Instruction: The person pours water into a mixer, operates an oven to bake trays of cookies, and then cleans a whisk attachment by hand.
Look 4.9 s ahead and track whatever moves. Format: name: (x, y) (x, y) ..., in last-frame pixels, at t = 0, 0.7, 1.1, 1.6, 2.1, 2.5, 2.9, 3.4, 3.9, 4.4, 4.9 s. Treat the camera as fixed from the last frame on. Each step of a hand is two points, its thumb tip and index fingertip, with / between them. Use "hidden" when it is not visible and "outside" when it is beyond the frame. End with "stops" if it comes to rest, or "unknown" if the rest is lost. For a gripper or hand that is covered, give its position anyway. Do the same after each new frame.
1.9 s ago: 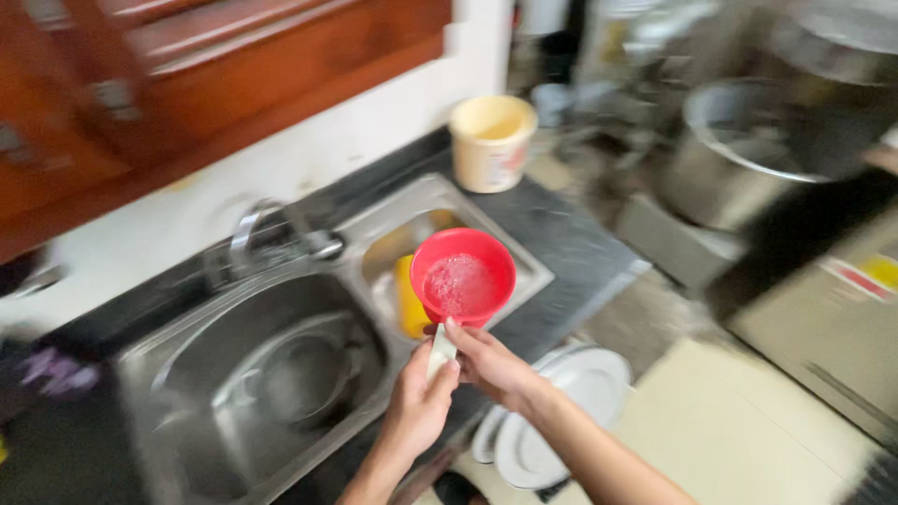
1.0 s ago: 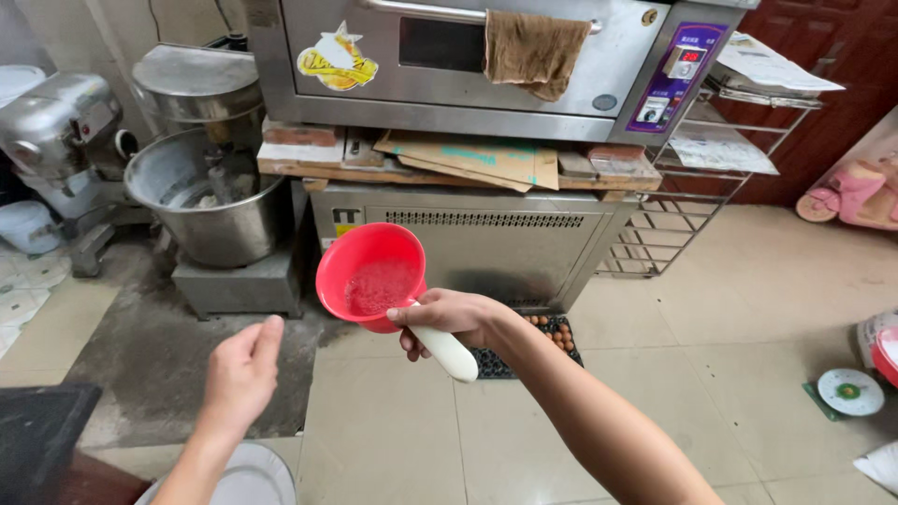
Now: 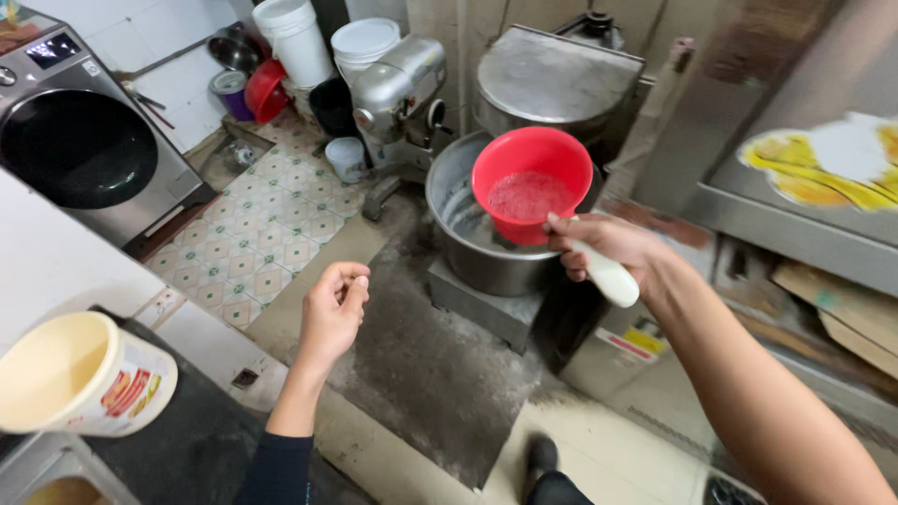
red plastic scoop with white handle: (535, 189) (512, 21) (545, 15) (552, 137) (514, 182) (501, 187) (497, 185) (500, 170) (504, 164) stops
left hand: (364, 279)/(366, 276) (414, 74)/(418, 78) (477, 52)/(472, 70) (506, 116)/(513, 112) (508, 118)/(516, 111) stops
right hand: (553, 216)/(557, 231) (529, 41)/(527, 55) (540, 47)/(538, 61) (523, 160)/(511, 175) (482, 195)/(472, 209) (470, 196)/(458, 208) (466, 192)/(457, 200) (469, 177)/(464, 186) (475, 171)/(467, 182) (475, 167)/(471, 176) (472, 165)/(467, 175)

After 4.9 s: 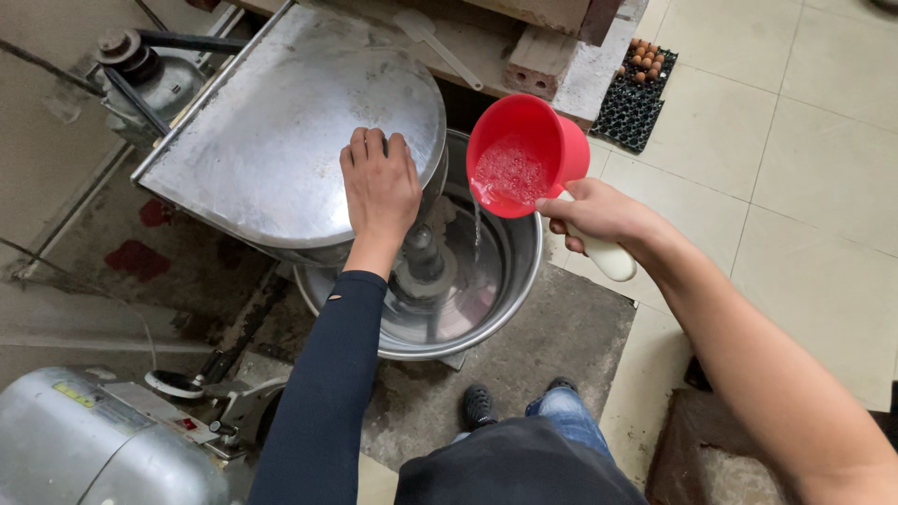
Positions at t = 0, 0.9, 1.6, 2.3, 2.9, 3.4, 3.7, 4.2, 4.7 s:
red plastic scoop with white handle: (528, 161) (519, 162) (554, 172) outside outside hidden hidden hidden hidden
left hand: (408, 151)/(398, 148) (407, 148)/(398, 145) (406, 141)/(401, 124) (714, 262)/(731, 238) (763, 316)/(784, 295) (481, 274)/(494, 219) outside unknown
right hand: (537, 205)/(541, 217) (530, 208)/(531, 214) (566, 205)/(560, 230) outside/(895, 415) outside (658, 163)/(584, 174) (452, 30)/(409, 51) outside outside

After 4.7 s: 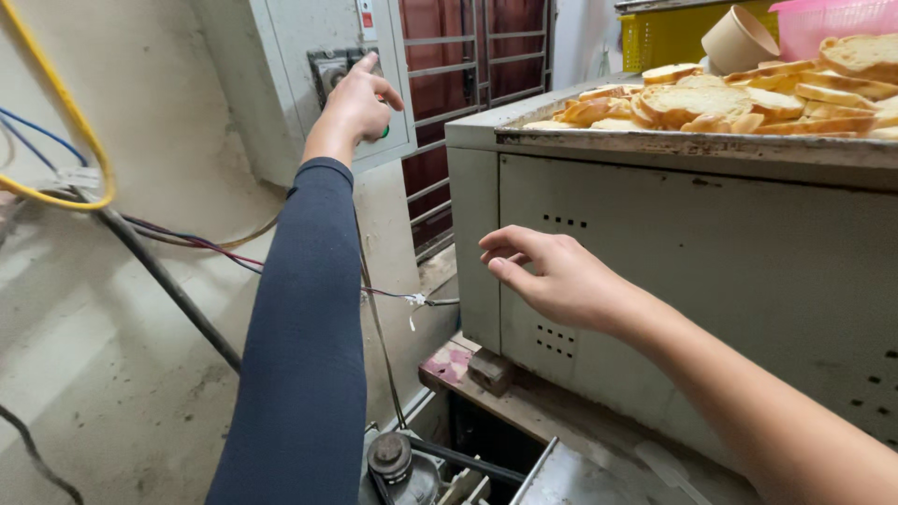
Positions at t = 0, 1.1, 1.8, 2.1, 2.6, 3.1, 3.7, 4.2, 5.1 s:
left hand: (370, 119)/(399, 107) (431, 205)/(463, 187) outside outside outside outside outside outside outside
right hand: (490, 265)/(483, 247) (536, 321)/(531, 306) outside unknown

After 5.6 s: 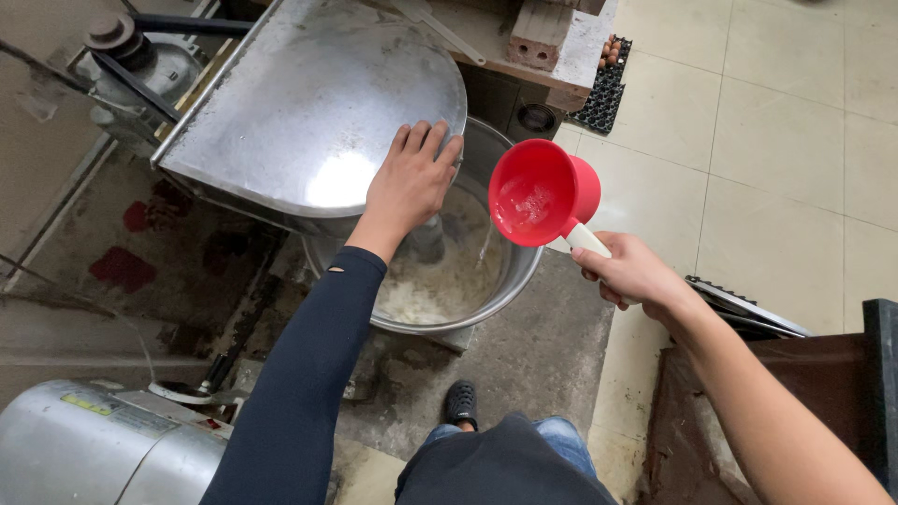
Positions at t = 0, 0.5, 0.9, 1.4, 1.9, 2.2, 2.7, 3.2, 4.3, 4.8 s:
red plastic scoop with white handle: (544, 196) (540, 198) (542, 197) (554, 191) (750, 200) outside outside hidden hidden hidden
left hand: (450, 173)/(455, 138) (454, 169)/(458, 134) (453, 171)/(459, 133) (453, 172)/(460, 136) (556, 181)/(570, 141) (770, 256)/(808, 227) outside outside outside outside
right hand: (576, 252)/(580, 266) (572, 256)/(578, 270) (571, 255)/(571, 264) (579, 252)/(573, 260) (704, 283)/(701, 319) (852, 404)/(850, 442) (870, 470)/(863, 486) outside outside outside

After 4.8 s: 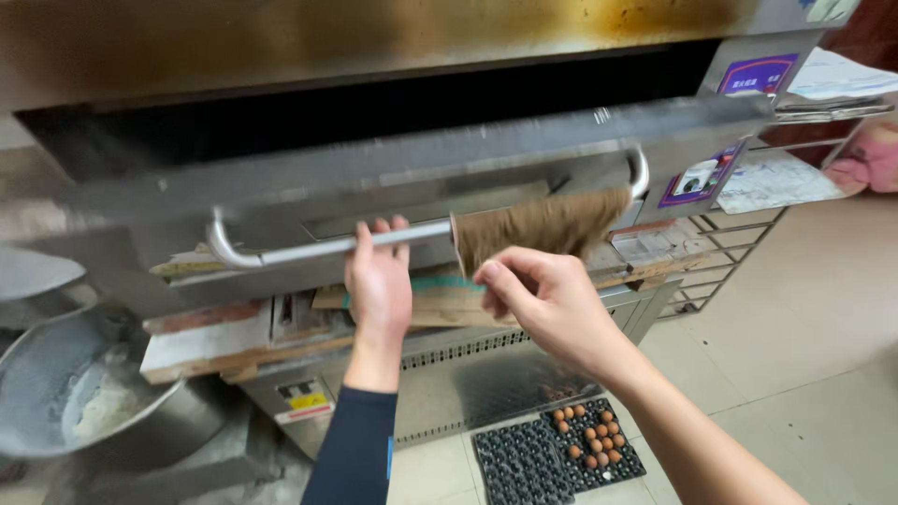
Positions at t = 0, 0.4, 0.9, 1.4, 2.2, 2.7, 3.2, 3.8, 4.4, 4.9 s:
steel oven door with bar handle: (407, 203) (414, 269) (378, 25) stops
metal baking tray of cookies with an empty corner: hidden hidden hidden hidden hidden hidden hidden hidden (556, 329) (469, 58)
left hand: (358, 231)/(370, 230) (372, 326)/(375, 315) (575, 369)/(569, 349) outside outside outside unknown
right hand: (488, 267)/(481, 275) (586, 307)/(572, 325) outside outside unknown

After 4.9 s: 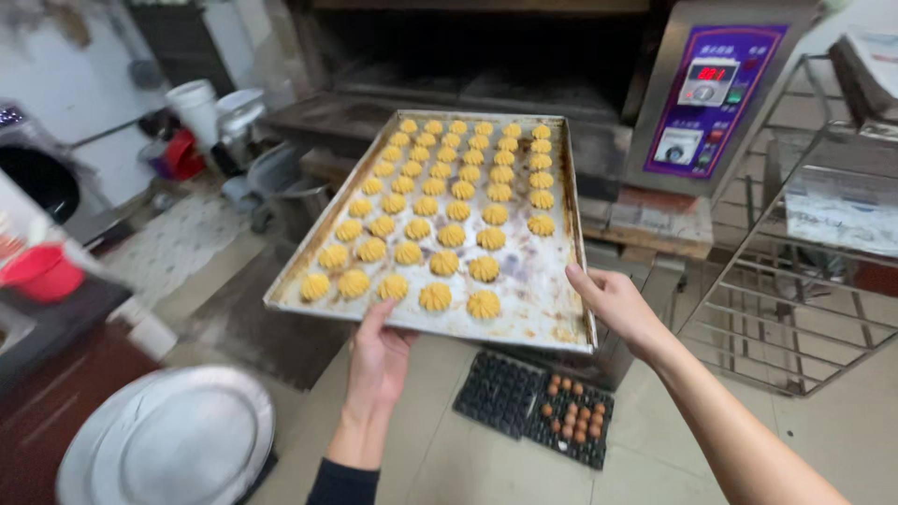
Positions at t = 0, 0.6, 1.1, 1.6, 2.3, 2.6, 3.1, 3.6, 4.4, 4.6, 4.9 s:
metal baking tray of cookies with an empty corner: (449, 213) (511, 93) (519, 65) (552, 77) (573, 56) hidden hidden hidden hidden hidden hidden
left hand: (389, 306)/(392, 280) (468, 197)/(466, 195) (484, 167)/(480, 170) (518, 126)/(520, 124) (758, 214)/(786, 195) outside unknown
right hand: (568, 275)/(566, 293) (586, 222)/(586, 218) (605, 175)/(606, 180) (613, 134)/(621, 138) (840, 266)/(796, 265) outside unknown

